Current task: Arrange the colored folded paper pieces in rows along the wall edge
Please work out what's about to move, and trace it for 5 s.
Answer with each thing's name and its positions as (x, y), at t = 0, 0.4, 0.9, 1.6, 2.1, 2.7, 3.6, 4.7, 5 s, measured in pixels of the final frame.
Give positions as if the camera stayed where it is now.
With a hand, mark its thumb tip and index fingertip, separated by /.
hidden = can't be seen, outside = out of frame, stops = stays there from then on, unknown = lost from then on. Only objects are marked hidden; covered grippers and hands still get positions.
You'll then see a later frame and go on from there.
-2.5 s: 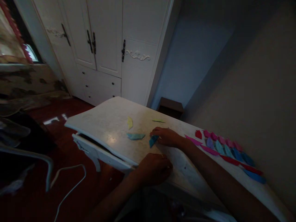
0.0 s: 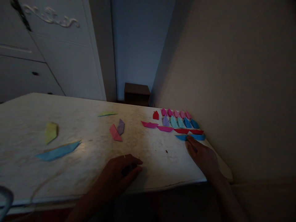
yellow folded paper boat: (51, 132) (51, 132) (51, 132) (49, 128) (53, 134) (124, 146) (170, 136) hidden hidden
left hand: (139, 167)/(141, 166) (136, 170)/(139, 167) (84, 146)/(89, 145) (48, 135)/(48, 131) (45, 141)/(48, 136) (113, 149)/(114, 144) (165, 134)/(164, 132) (120, 162)/(116, 165) (121, 161)/(118, 162)
right hand: (188, 143)/(187, 137) (190, 149)/(185, 143) (181, 155)/(177, 150) (149, 159)/(147, 156) (126, 165)/(126, 162) (130, 168)/(126, 166) (157, 163)/(150, 161) (110, 117)/(106, 114) (105, 118)/(101, 115)

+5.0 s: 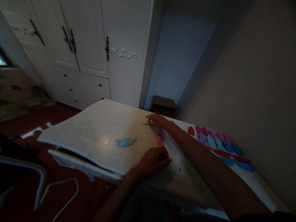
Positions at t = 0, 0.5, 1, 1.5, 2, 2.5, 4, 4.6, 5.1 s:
yellow-green folded paper boat: (148, 124) (148, 125) (165, 124) (184, 148) (184, 145) (184, 144) (190, 145) stops
light blue folded paper boat: (125, 142) (125, 142) (125, 142) (125, 142) (125, 142) (125, 142) (133, 143) (211, 161) (211, 164)
left hand: (171, 161)/(167, 162) (170, 159)/(166, 160) (169, 159)/(166, 162) (169, 160)/(167, 163) (170, 160)/(168, 163) (169, 159)/(168, 162) (134, 147)/(133, 143) (208, 165)/(207, 159) (207, 167)/(205, 160)
right hand: (150, 124)/(146, 121) (151, 126)/(151, 124) (168, 125)/(166, 124) (192, 153)/(187, 149) (190, 155)/(184, 147) (189, 156)/(184, 149) (188, 169)/(180, 164) (204, 185)/(193, 180) (210, 186)/(200, 182)

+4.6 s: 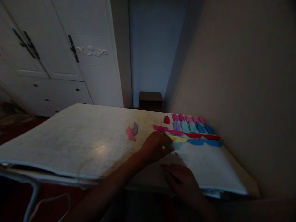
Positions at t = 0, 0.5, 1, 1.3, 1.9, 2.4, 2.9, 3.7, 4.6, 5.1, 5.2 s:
pink folded paper boat: (130, 134) (130, 134) (130, 134) (130, 134) (130, 134) (125, 134) (131, 129) (209, 145) (192, 149) stops
left hand: (172, 151)/(172, 145) (176, 152)/(175, 146) (172, 149)/(169, 150) (169, 149)/(167, 149) (133, 154)/(136, 154) (128, 151)/(131, 152) (126, 151)/(130, 154) (131, 152)/(130, 152) (131, 155)/(131, 153) stops
right hand: (165, 171)/(157, 169) (169, 171)/(162, 169) (168, 171)/(161, 169) (167, 170)/(160, 166) (150, 142)/(148, 139) (122, 133)/(128, 135) (130, 134)/(131, 130) (210, 144)/(208, 143) (200, 160)/(192, 150) (192, 159)/(190, 149) (193, 159)/(190, 149)

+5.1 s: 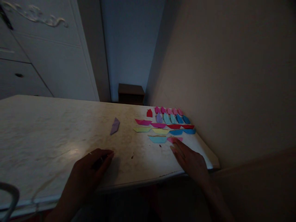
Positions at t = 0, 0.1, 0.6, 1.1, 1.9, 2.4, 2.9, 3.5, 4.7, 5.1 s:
purple folded paper boat: (115, 126) (115, 126) (115, 126) (119, 125) (190, 137) (197, 141) (196, 141) (195, 140) (187, 142) (187, 142)
left hand: (112, 156)/(113, 155) (113, 156)/(113, 155) (111, 145)/(112, 143) (117, 129)/(114, 128) (188, 142)/(188, 133) (196, 142)/(191, 136) (195, 145)/(187, 139) (198, 142)/(187, 137) (89, 150)/(71, 166) (81, 159)/(65, 177)
right hand: (175, 149)/(173, 140) (175, 149)/(173, 140) (173, 155)/(171, 155) (154, 155)/(163, 165) (157, 152)/(159, 161) (157, 156)/(157, 160) (158, 157)/(157, 160) (158, 158)/(156, 160) (122, 159)/(133, 171) (102, 156)/(108, 163)

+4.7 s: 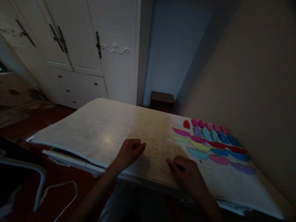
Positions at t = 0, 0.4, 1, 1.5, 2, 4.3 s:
bunch of multicolored folded paper pieces: (211, 136) (211, 136) (211, 136) (211, 136) (211, 136) (205, 132)
left hand: (145, 143)/(135, 151) (141, 148)/(132, 157) (142, 148)/(133, 157) (144, 148)/(134, 158) (144, 148)/(134, 157) (212, 134)/(204, 125)
right hand: (168, 159)/(176, 173) (150, 151)/(154, 158) (149, 154)/(154, 161) (150, 157)/(154, 163) (150, 158)/(153, 164) (206, 129)/(205, 122)

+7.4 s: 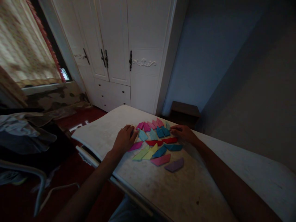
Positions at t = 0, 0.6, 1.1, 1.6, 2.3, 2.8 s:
light blue folded paper boat: (167, 126) (160, 127) (159, 130) (159, 130) hidden hidden
bunch of multicolored folded paper pieces: (151, 134) (150, 137) (149, 139) stops
left hand: (137, 131)/(136, 128) (143, 135)/(142, 128) (135, 131)/(138, 129) (142, 128)/(140, 119) (142, 126)/(140, 120) (141, 122)/(140, 121)
right hand: (172, 130)/(170, 129) (159, 137)/(157, 131) (166, 137)/(161, 131) (160, 136)/(157, 127) (144, 130)/(144, 129) (150, 122)/(147, 122)

